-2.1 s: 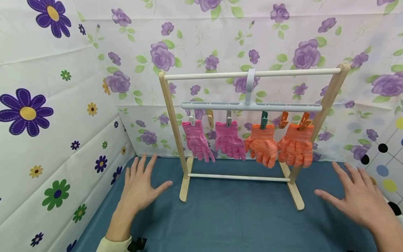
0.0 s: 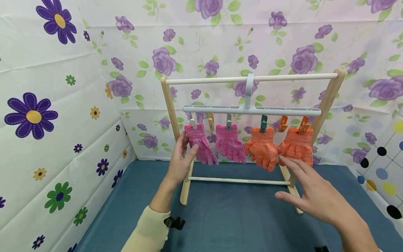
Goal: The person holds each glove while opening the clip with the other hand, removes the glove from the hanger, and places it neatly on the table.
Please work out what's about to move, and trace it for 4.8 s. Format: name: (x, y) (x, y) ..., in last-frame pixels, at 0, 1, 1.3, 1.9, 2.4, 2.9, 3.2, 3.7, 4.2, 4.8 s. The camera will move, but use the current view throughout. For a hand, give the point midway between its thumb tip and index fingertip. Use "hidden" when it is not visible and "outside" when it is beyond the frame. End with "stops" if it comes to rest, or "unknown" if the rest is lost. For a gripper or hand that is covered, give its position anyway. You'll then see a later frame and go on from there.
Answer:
pink knit glove: (200, 143) (205, 154) (205, 155) (202, 159) (202, 161) (201, 161) (201, 161) (200, 163) (197, 165) (183, 166)
white clothes clip: (193, 122) (193, 122) (193, 122) (193, 122) (189, 133) (189, 134) (190, 134) (191, 134) (192, 131) (191, 127)
left hand: (189, 137) (193, 148) (193, 148) (192, 149) (192, 149) (191, 150) (191, 150) (190, 153) (186, 156) (172, 158)
right hand: (273, 174) (234, 157) (215, 147) (197, 131) (191, 126) (190, 126) stops

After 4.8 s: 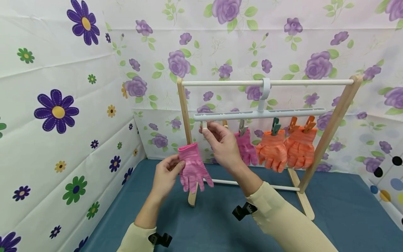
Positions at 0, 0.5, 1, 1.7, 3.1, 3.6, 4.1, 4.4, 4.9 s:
pink knit glove: (193, 167) (186, 169) (180, 170) (175, 172) (157, 188) (153, 198) (151, 204) (150, 206) (150, 207)
left hand: (183, 158) (175, 159) (170, 161) (163, 162) (147, 173) (145, 183) (144, 189) (142, 191) (140, 192)
right hand: (201, 128) (202, 126) (202, 127) (207, 137) (239, 172) (248, 178) (254, 181) (255, 183) (258, 181)

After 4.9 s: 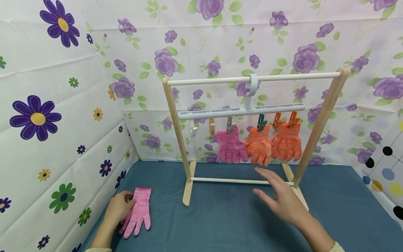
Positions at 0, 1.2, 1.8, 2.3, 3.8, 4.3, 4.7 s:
pink knit glove: (231, 145) (231, 145) (231, 145) (231, 145) (230, 148) (231, 153) (232, 154)
left hand: (134, 195) (158, 171) (180, 164) (198, 157) (223, 144) stops
right hand: (250, 179) (252, 163) (249, 156) (247, 149) (234, 130) (228, 127) (226, 124)

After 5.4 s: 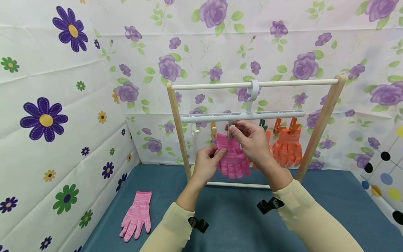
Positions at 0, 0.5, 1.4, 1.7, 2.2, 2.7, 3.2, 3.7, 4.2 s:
pink knit glove: (233, 157) (232, 158) (225, 162) (222, 164) (216, 168) (210, 170) (201, 172) (191, 175) (182, 182)
left hand: (223, 148) (223, 150) (217, 156) (215, 157) (209, 161) (202, 163) (194, 165) (185, 169) (175, 176)
right hand: (226, 126) (226, 126) (225, 127) (225, 127) (226, 127) (226, 130) (229, 132) (235, 137) (241, 146)

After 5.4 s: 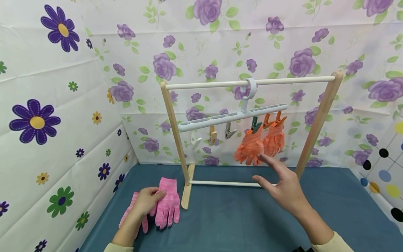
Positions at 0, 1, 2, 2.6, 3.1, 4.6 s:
pink knit glove: (167, 202) (170, 210) (167, 211) stops
left hand: (165, 190) (164, 198) (163, 190) (183, 176) (206, 169) (250, 141)
right hand: (253, 165) (260, 172) (263, 172) (268, 168) (274, 167) (280, 164)

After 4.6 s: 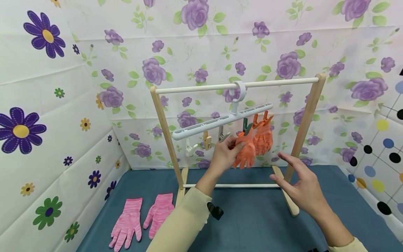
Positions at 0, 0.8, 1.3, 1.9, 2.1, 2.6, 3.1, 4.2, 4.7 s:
orange knit glove: (246, 150) (250, 157) (250, 163) (250, 166) (250, 165) (247, 166) (243, 166) (237, 170) (233, 172)
left hand: (241, 142) (244, 147) (245, 150) (245, 152) (246, 152) (244, 151) (240, 151) (232, 157) (227, 159)
right hand: (271, 164) (257, 147) (246, 134) (245, 127) (246, 128) (243, 128) (240, 128) stops

